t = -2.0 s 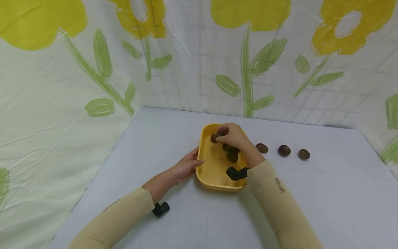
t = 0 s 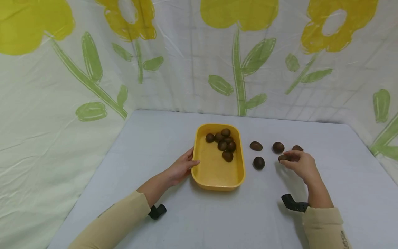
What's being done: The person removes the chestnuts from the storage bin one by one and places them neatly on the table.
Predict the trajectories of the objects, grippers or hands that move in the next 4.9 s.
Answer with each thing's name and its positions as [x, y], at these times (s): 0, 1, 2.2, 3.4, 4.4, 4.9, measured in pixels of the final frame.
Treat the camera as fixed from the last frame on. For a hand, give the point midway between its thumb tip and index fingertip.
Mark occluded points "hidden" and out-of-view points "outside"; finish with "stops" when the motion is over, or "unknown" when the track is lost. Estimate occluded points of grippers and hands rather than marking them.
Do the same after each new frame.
brown chestnut: [228, 156] [228, 156] [228, 156] [228, 156] [226, 159] [216, 150]
right hand: [279, 158] [277, 165] [247, 135] [217, 155] [221, 161] [212, 150]

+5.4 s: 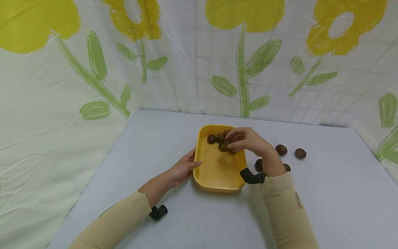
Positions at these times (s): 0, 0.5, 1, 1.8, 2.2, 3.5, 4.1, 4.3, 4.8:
brown chestnut: [229, 143] [253, 145] [291, 154] [308, 170] [307, 175] stops
right hand: [225, 143] [249, 143] [287, 153] [303, 168] [302, 172] [284, 139] [249, 130] [237, 127] [212, 130]

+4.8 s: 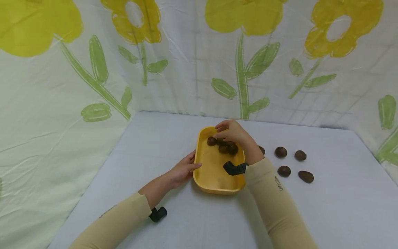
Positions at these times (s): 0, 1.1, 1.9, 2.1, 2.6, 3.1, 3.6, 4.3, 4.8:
brown chestnut: [211, 141] [208, 142] [205, 148] [205, 148] [215, 145] [223, 142] [247, 146] [261, 171] [261, 187]
right hand: [212, 132] [202, 142] [202, 149] [202, 150] [211, 146] [222, 143] [243, 148] [257, 173] [257, 190]

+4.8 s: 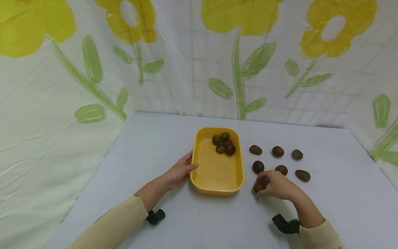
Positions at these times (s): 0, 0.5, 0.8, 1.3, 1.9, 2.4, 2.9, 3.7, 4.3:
brown chestnut: [220, 149] [220, 149] [220, 149] [220, 149] [220, 149] [220, 149] [219, 149] [208, 149] [215, 146]
right hand: [255, 190] [258, 197] [257, 196] [249, 165] [223, 144] [212, 145] [216, 148] [202, 149] [209, 147]

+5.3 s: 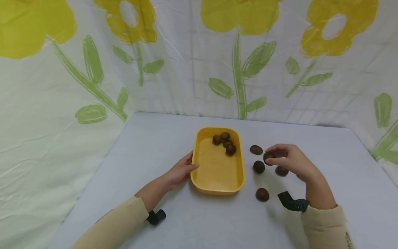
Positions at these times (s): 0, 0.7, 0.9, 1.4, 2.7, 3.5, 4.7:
brown chestnut: [269, 158] [287, 183] [288, 190] [288, 195] [289, 197] hidden hidden
right hand: [262, 157] [280, 182] [281, 189] [281, 196] [284, 187] [253, 146] [213, 135]

